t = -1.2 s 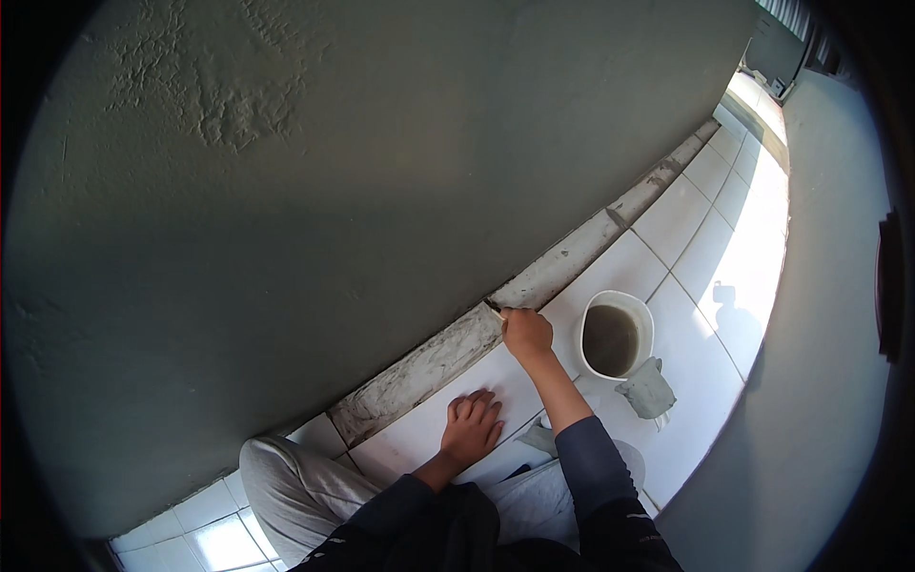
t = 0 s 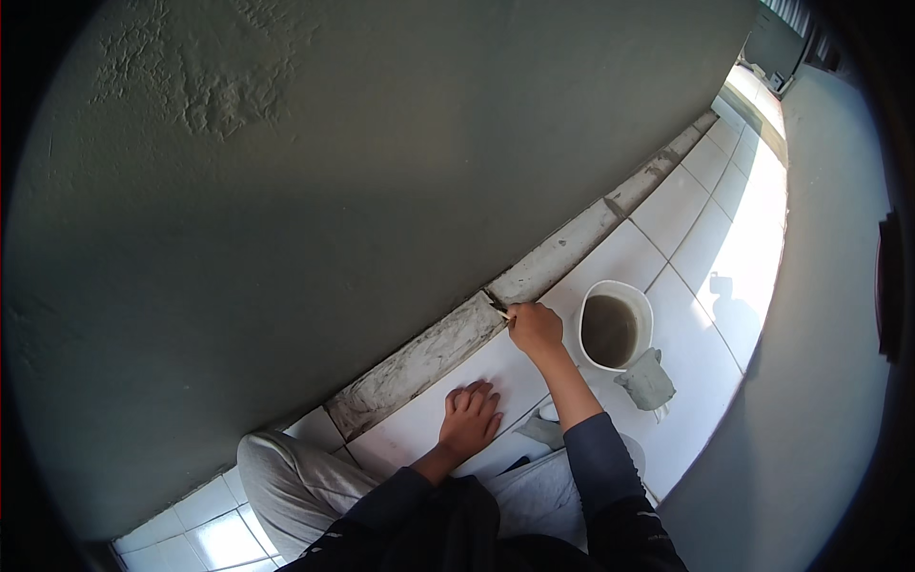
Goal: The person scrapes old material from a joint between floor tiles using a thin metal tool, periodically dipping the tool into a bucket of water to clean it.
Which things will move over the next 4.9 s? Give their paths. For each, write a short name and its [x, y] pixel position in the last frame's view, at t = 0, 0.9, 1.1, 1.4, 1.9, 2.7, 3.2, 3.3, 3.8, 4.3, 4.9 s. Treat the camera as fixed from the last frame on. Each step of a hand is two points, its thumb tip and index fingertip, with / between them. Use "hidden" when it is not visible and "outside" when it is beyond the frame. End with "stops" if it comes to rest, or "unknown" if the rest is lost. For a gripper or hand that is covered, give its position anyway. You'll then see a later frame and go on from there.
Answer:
thin metal scraping tool: [502, 310] [494, 306] [495, 301] [498, 299] [499, 309] [502, 308] [496, 310] [493, 315] [475, 317] [478, 314] [500, 303]
right hand: [515, 320]/[513, 318] [508, 316]/[508, 314] [508, 314]/[508, 313] [511, 313]/[510, 313] [512, 313]/[511, 317] [519, 317]/[514, 319] [512, 318]/[508, 319] [512, 318]/[506, 318] [499, 323]/[497, 321] [486, 334]/[484, 330] [504, 323]/[506, 318]

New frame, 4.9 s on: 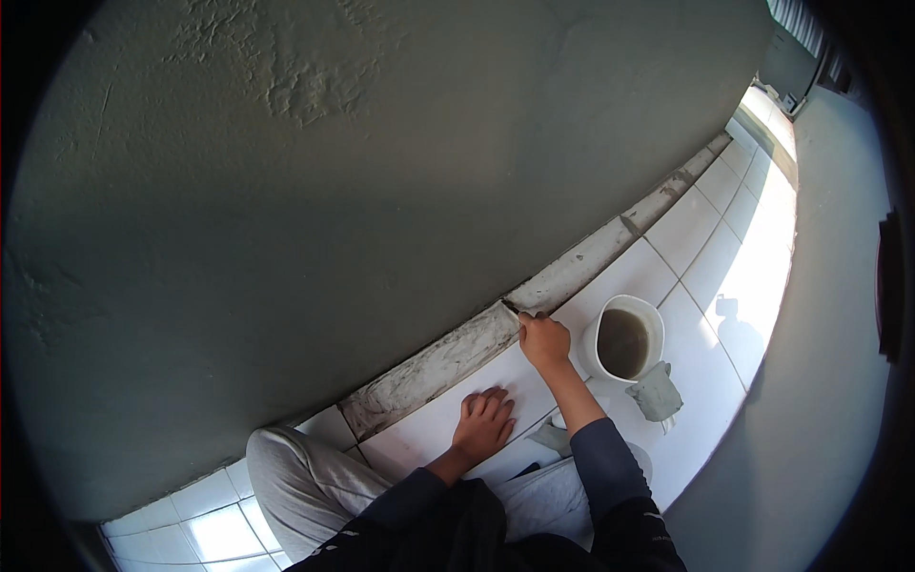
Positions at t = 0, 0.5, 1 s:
thin metal scraping tool: [515, 313] [501, 320] [478, 340]
right hand: [518, 332]/[519, 328] [514, 338]/[517, 329] [498, 354]/[499, 346]

